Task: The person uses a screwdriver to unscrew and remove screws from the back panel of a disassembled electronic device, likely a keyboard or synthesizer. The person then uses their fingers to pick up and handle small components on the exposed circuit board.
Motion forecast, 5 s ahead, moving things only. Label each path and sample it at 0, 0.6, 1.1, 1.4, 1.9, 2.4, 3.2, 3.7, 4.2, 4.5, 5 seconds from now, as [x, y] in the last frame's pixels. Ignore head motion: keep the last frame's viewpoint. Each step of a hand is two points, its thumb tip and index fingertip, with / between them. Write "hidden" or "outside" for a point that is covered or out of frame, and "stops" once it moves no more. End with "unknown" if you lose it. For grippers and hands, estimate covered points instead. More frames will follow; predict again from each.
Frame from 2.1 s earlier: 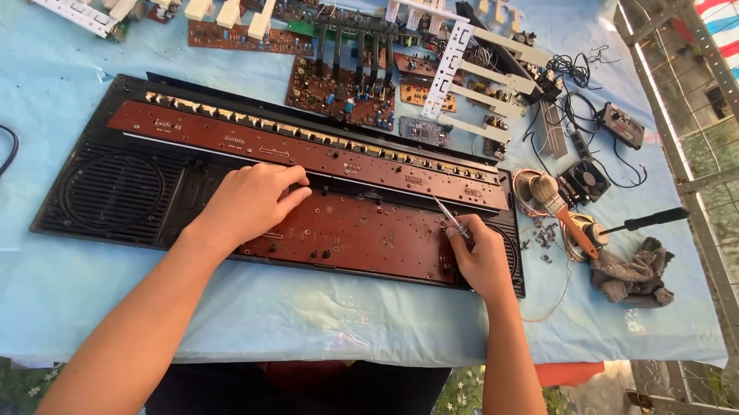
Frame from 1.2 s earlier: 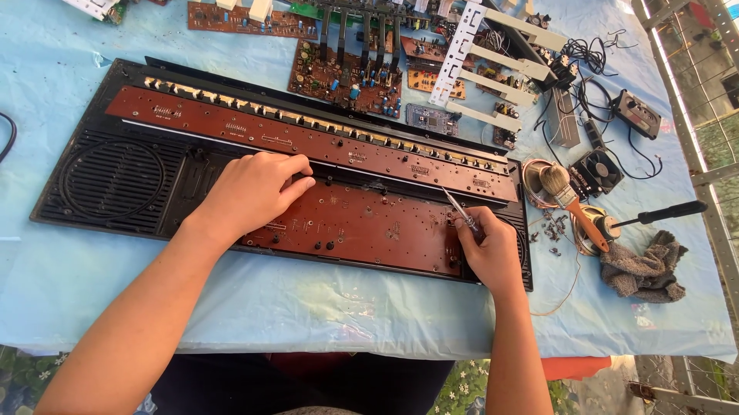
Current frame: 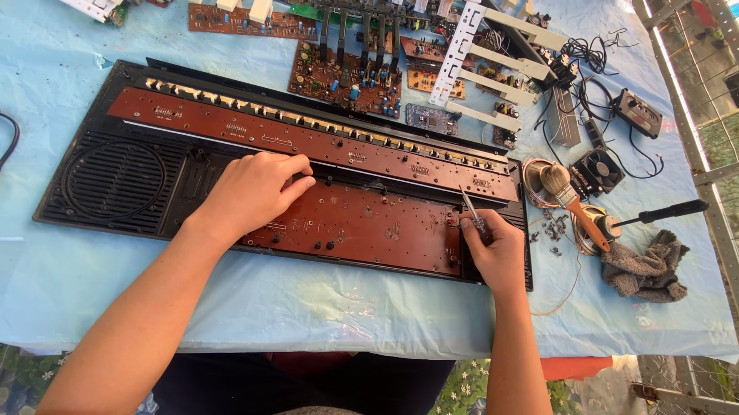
small clear-handled tester screwdriver: [475, 214] [461, 218] [460, 219] [464, 216] [460, 216] [459, 217] [458, 213] [452, 213] [469, 206] stops
right hand: [467, 220]/[462, 219] [460, 225]/[457, 223] [458, 230]/[461, 225] [459, 227]/[464, 228] [457, 226]/[461, 226] [456, 225]/[461, 228] [456, 225]/[457, 223] [453, 226]/[457, 222] [464, 214]/[460, 218] [456, 212]/[459, 223] [462, 212]/[461, 222]

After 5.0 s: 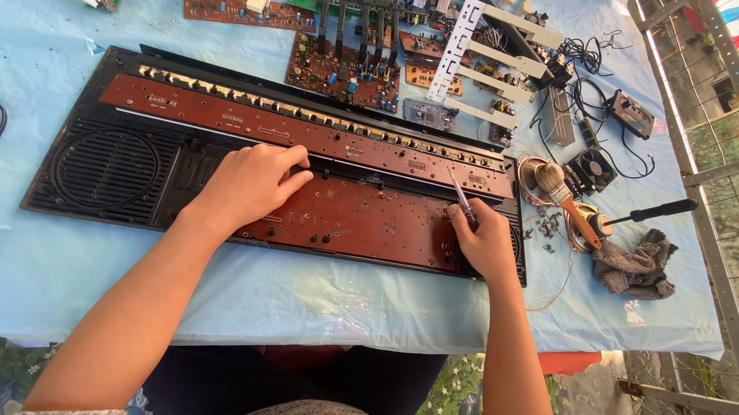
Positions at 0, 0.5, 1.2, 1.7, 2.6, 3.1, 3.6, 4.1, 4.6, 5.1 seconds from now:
small clear-handled tester screwdriver: [463, 199] [498, 204] [493, 206] stops
left hand: [301, 174]/[305, 169] [338, 174]/[333, 179] [441, 213]/[443, 208] [434, 216]/[436, 210] [430, 214]/[437, 206] [434, 210]/[441, 212] [433, 214]/[436, 211] [448, 202]/[445, 207] [404, 100]/[409, 95] [402, 147]/[395, 142]
right hand: [457, 208]/[456, 218] [487, 205]/[476, 207] [488, 205]/[478, 209] [489, 205]/[479, 212] [486, 206]/[476, 212] [486, 206]/[477, 211] [484, 207]/[475, 212] [486, 206]/[477, 212] [480, 209]/[474, 218] [488, 205]/[477, 213]

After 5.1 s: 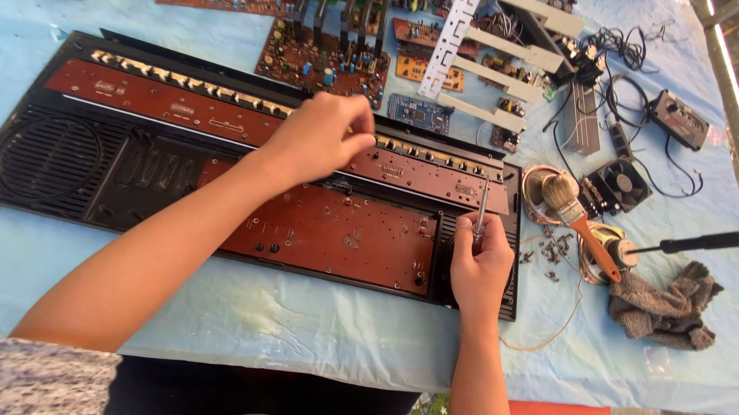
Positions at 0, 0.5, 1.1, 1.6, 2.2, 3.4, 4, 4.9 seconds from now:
small clear-handled tester screwdriver: [480, 224] [443, 228] [438, 227] [446, 232] [452, 219] [399, 243] [491, 258] [487, 257]
left hand: [372, 144]/[366, 138] [397, 240]/[394, 232] [356, 252]/[345, 249] [356, 255]/[347, 252] [359, 266]/[346, 263] [351, 261]/[361, 246] [339, 164]/[341, 164] [333, 181]/[343, 150]
right hand: [471, 218]/[459, 225] [424, 232]/[426, 227] [435, 232]/[435, 227] [444, 234]/[443, 235] [440, 223]/[438, 224] [376, 250]/[377, 258] [474, 236]/[492, 278] [470, 233]/[457, 238]

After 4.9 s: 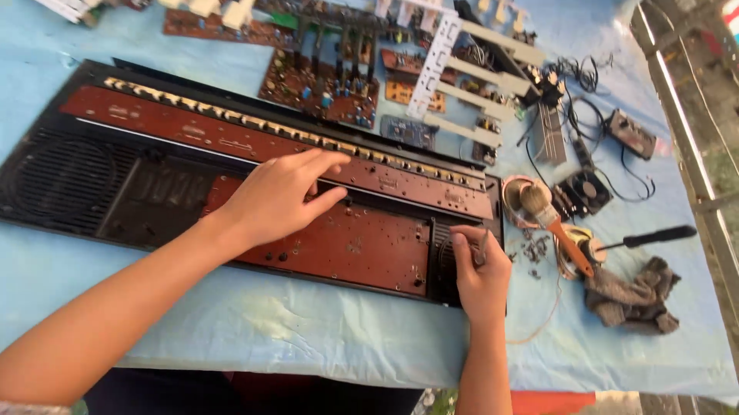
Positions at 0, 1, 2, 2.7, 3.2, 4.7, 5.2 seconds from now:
small clear-handled tester screwdriver: [479, 254] [425, 243] [441, 241] [442, 238] [452, 239] [400, 208] [491, 210]
left hand: [340, 189]/[347, 161] [363, 296]/[370, 233] [366, 297]/[366, 236] [368, 296]/[367, 236] [367, 296]/[366, 237] [319, 207]/[311, 172] [289, 171]/[302, 166]
right hand: [463, 233]/[451, 238] [430, 248]/[429, 238] [436, 241]/[439, 239] [436, 236]/[439, 237] [440, 233]/[443, 234] [368, 194]/[357, 187] [489, 175]/[481, 176]

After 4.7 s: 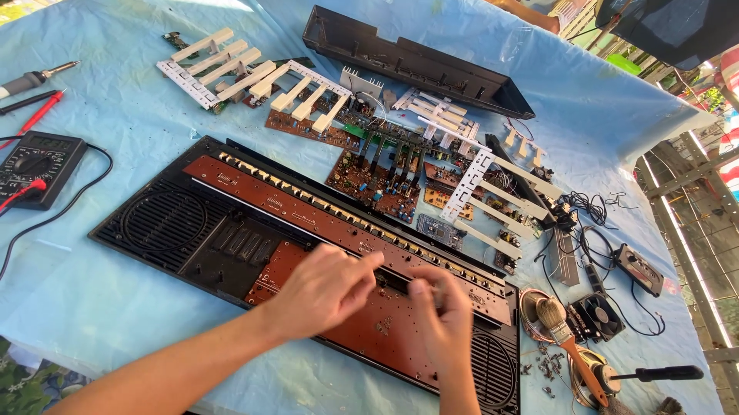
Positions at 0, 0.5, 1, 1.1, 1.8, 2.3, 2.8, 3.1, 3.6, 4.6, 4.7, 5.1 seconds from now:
small clear-handled tester screwdriver: [439, 300] [515, 317] [517, 295] [498, 275] [385, 298] [408, 297] [370, 297] [368, 298] [345, 293] [346, 300] hidden hidden
left hand: [374, 285]/[382, 258] [353, 251]/[363, 248] [354, 186]/[357, 173] [335, 206]/[336, 199] [308, 352]/[349, 269] [315, 348]/[350, 255] [322, 293]/[331, 228] [325, 288]/[331, 239] [323, 298]/[339, 248] [324, 288]/[346, 282] [322, 292]/[342, 277] [327, 288]/[347, 289]
right hand: [413, 283]/[403, 274] [515, 286]/[508, 285] [501, 278]/[518, 275] [496, 284]/[504, 276] [384, 294]/[404, 296] [406, 295]/[418, 299] [382, 297]/[381, 293] [374, 301]/[376, 294] [330, 295]/[348, 290] [319, 291]/[342, 302] [321, 293]/[324, 294] [325, 291]/[330, 290]

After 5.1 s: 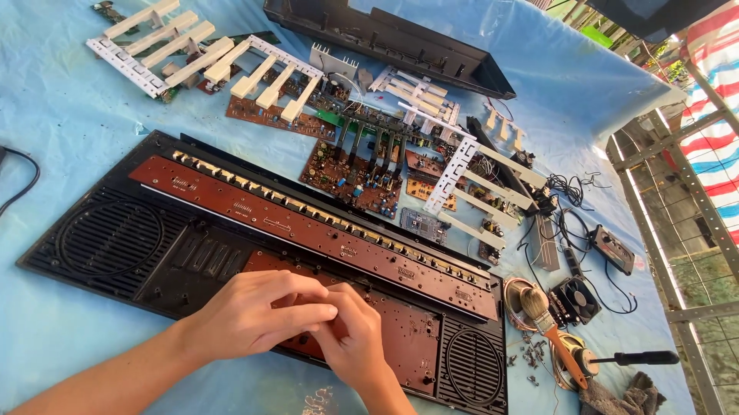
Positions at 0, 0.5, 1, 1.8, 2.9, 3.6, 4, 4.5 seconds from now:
right hand: [307, 312]/[313, 309] [315, 320]/[318, 313] [319, 313]/[316, 306] [323, 310]/[323, 303] [323, 309]/[327, 301] [318, 312]/[320, 301] [313, 317]/[322, 309] [312, 317]/[317, 306]

